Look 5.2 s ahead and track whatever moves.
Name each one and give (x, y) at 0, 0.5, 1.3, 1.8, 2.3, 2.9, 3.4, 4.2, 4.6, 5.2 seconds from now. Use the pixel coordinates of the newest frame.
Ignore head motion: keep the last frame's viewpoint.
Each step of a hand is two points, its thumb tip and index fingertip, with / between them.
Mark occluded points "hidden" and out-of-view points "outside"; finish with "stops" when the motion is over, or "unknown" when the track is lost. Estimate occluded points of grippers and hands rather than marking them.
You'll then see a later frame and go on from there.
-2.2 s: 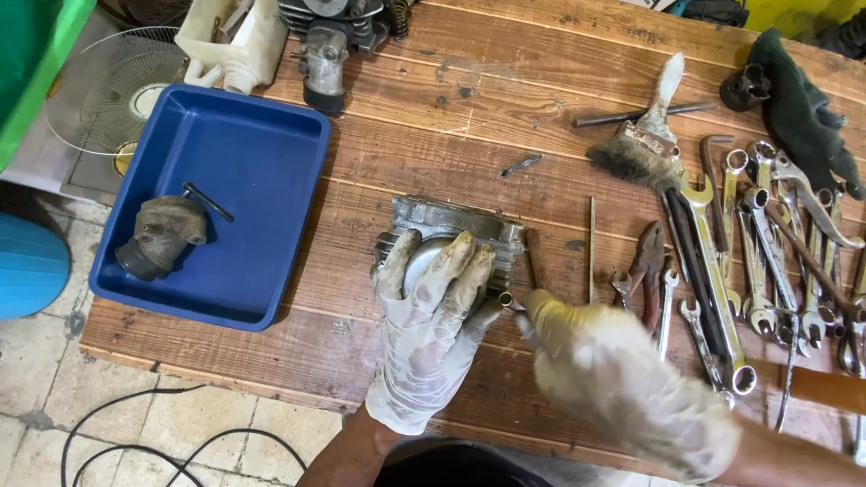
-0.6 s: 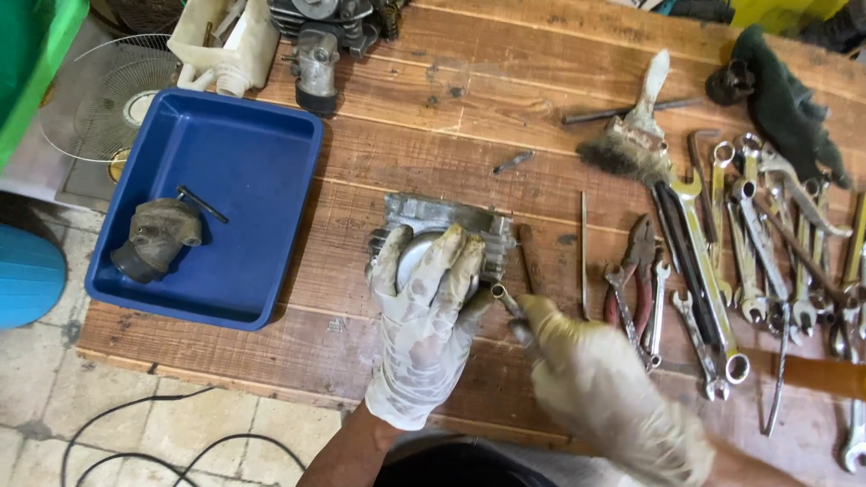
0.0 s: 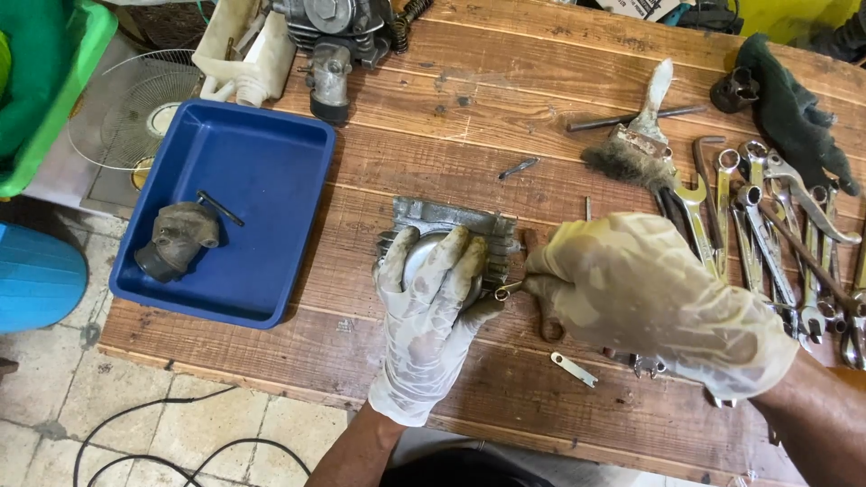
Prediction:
small combination wrench: (521, 285) (517, 280) (523, 283) (516, 280) (523, 296) (530, 282) (509, 276) (516, 289) (517, 290) (528, 309)
left hand: (502, 302)/(475, 250) (501, 288)/(476, 249) (502, 298)/(478, 251) (503, 290)/(476, 247) (502, 291)/(478, 250) (505, 296)/(477, 250) (501, 296)/(475, 251) (501, 293)/(475, 252) (504, 292)/(478, 251) (482, 319)/(472, 269)
right hand: (557, 277)/(554, 290) (534, 276)/(557, 285) (554, 270)/(549, 277) (547, 268)/(537, 264) (546, 310)/(535, 313) (542, 281)/(558, 292) (542, 284)/(534, 226) (527, 293)/(530, 291) (529, 295)/(535, 301) (540, 308)/(537, 313)

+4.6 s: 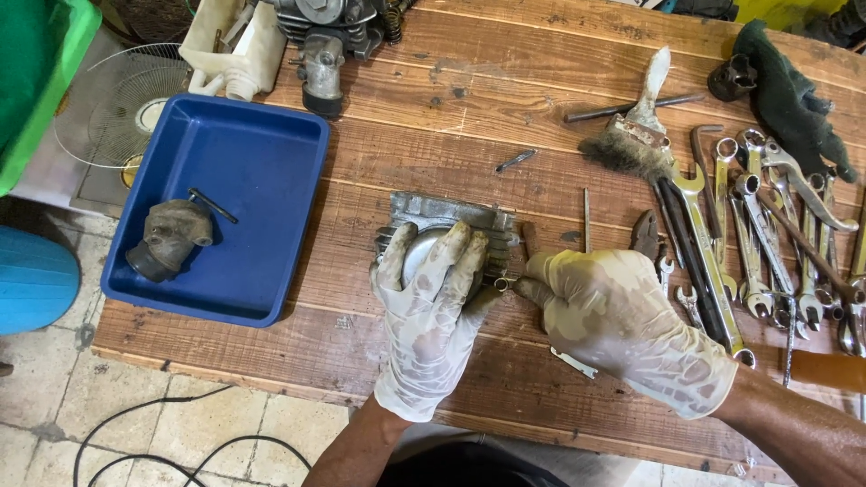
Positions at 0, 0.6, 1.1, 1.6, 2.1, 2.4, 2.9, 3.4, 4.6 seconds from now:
grey metal engine cylinder head: (445, 242) (449, 253) (445, 262) (443, 241) (437, 234) (436, 236) (438, 258) (426, 297) (430, 301)
small combination wrench: (518, 283) (530, 301) (559, 255) (536, 221) (495, 185) (497, 196) (520, 293) (506, 329) (500, 312)
left hand: (506, 285)/(479, 244) (484, 312)/(474, 263) (442, 342)/(363, 224) (458, 295)/(385, 171) (441, 193)/(403, 213) (449, 203)/(415, 194) (459, 329)/(384, 199) (466, 349)/(409, 257) (469, 347)/(416, 264)
right hand: (530, 288)/(537, 294) (542, 300)/(539, 306) (497, 311)/(535, 205) (440, 265)/(475, 219) (470, 192)/(493, 231) (473, 214)/(492, 250) (462, 338)/(486, 264) (474, 350)/(501, 280) (533, 331)/(509, 321)

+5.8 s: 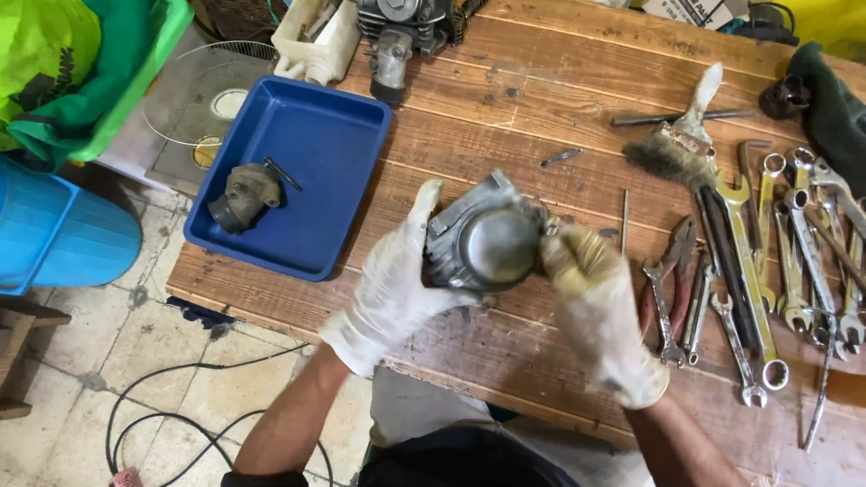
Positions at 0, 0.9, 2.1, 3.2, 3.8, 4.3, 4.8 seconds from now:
grey metal engine cylinder head: (483, 239) (510, 224) (512, 220) (510, 225) (500, 203) (493, 220) (490, 209)
small combination wrench: (552, 231) (564, 273) (543, 290) (660, 203) (570, 148) (555, 140) (547, 131)
left hand: (487, 307)/(427, 187) (497, 289)/(505, 181) (506, 266)/(507, 182) (497, 260)/(498, 178) (488, 193)/(493, 123) (477, 154)/(488, 130) (449, 170)/(449, 134)
right hand: (543, 246)/(528, 251) (582, 289)/(556, 284) (564, 297)/(535, 287) (594, 232)/(597, 225) (496, 234)/(536, 170) (478, 184)/(503, 185) (454, 167)/(500, 168)

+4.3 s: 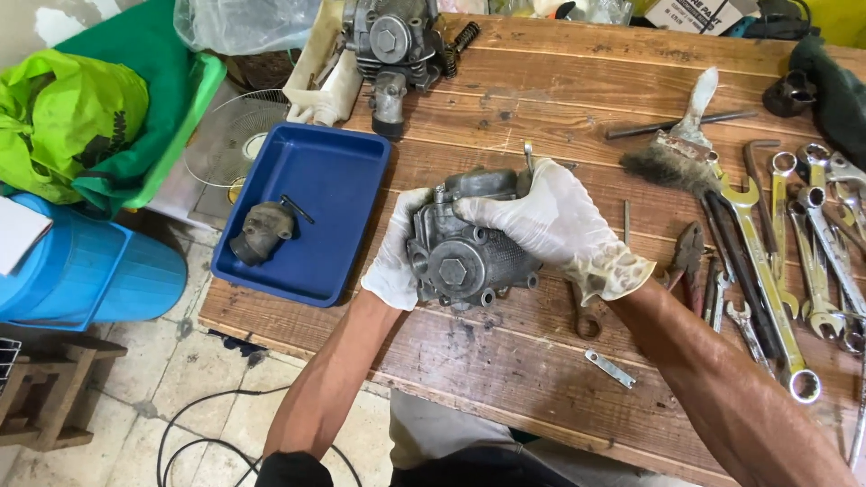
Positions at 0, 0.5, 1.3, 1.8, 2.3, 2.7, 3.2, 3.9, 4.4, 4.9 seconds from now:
grey metal engine cylinder head: (474, 241) (472, 230) (475, 240) (484, 236) (497, 236) (480, 242) (459, 240) (442, 240) stops
small combination wrench: (529, 160) (525, 151) (592, 176) (597, 233) (589, 260) stops
large combination wrench: (769, 284) (769, 284) (769, 284) (769, 284) (769, 284) (769, 277) (818, 261) (649, 266) (621, 243) (610, 247)
left hand: (453, 179)/(467, 155) (427, 197)/(429, 162) (436, 227)/(424, 189) (548, 290)/(511, 212) (525, 292)/(520, 226) (495, 307)/(483, 206) (471, 313)/(458, 205) (455, 319)/(453, 210) (470, 317)/(447, 210) (470, 306)/(452, 210)
right hand: (451, 209)/(480, 207) (431, 193)/(482, 190) (569, 183)/(561, 216) (611, 233)/(608, 247) (611, 249)/(636, 256) (770, 257)/(784, 258) (798, 285)/(807, 271) (587, 284)/(577, 262) (565, 275)/(534, 267) (553, 272)/(506, 262)

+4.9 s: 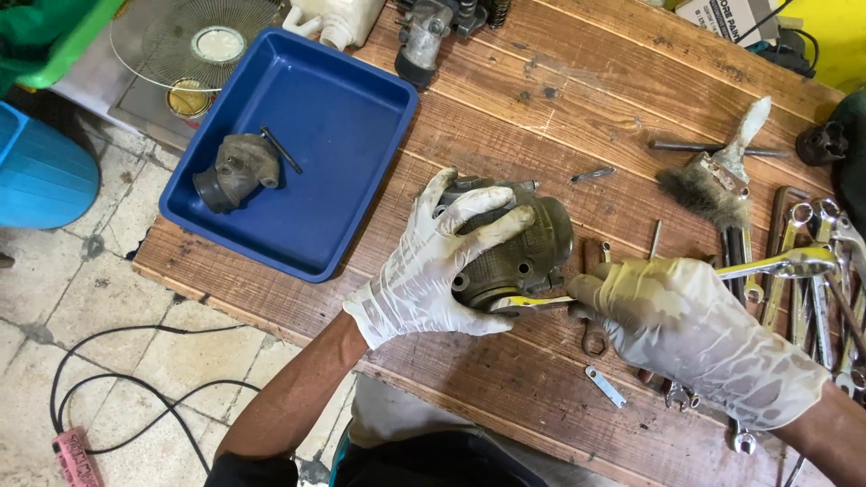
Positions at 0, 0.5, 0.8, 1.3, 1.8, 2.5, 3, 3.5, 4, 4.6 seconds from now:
grey metal engine cylinder head: (503, 245) (510, 235) (512, 223) (511, 235) (507, 247) (493, 278) (490, 282) (498, 283) (504, 279) (516, 268)
large combination wrench: (663, 283) (655, 279) (632, 296) (655, 283) (744, 384) (729, 404) (697, 400) (680, 351) (665, 353) (645, 341)
left hand: (512, 327)/(522, 216) (515, 316)/(522, 218) (514, 301)/(522, 214) (518, 315)/(526, 215) (502, 322)/(501, 211) (521, 253)/(496, 192) (514, 273)/(513, 193) (500, 367)/(550, 243) (513, 349)/(553, 243) (516, 345)/(559, 240)
right hand: (605, 302)/(555, 280) (620, 304)/(636, 301) (613, 320)/(613, 310) (619, 303)/(636, 296) (703, 389)/(715, 367) (680, 401)/(679, 381) (627, 385)/(627, 374) (612, 358)/(631, 348) (607, 358)/(625, 356) (602, 349)/(618, 350)

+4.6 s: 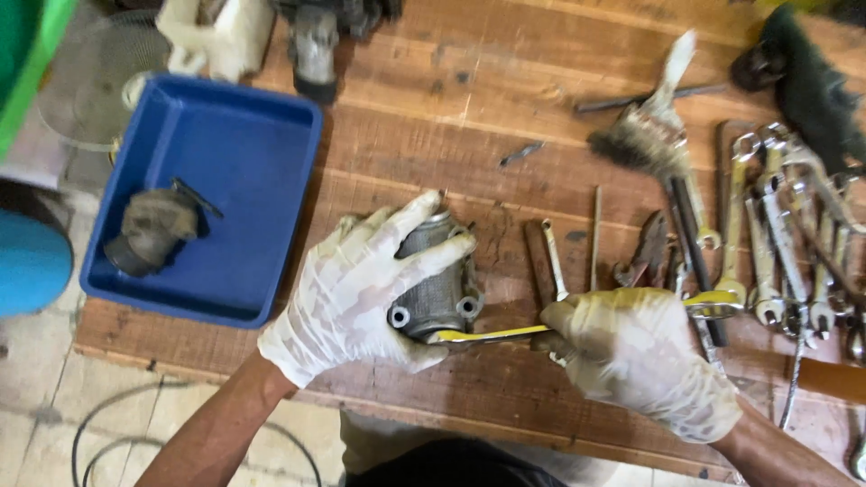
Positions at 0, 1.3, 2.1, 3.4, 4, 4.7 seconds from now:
grey metal engine cylinder head: (433, 276) (410, 301) (415, 285) (386, 228) (397, 247) (424, 276)
large combination wrench: (582, 322) (749, 230) (741, 251) stops
left hand: (453, 352)/(467, 240) (365, 315)/(346, 196) (379, 331)/(337, 221) (388, 272)/(320, 152) (393, 315)/(308, 171) (425, 358)/(341, 239)
right hand: (548, 335)/(565, 333) (757, 259)/(772, 212) (582, 316)/(577, 271) (426, 229)/(441, 188) (447, 261)/(461, 214) (483, 327)/(492, 261)

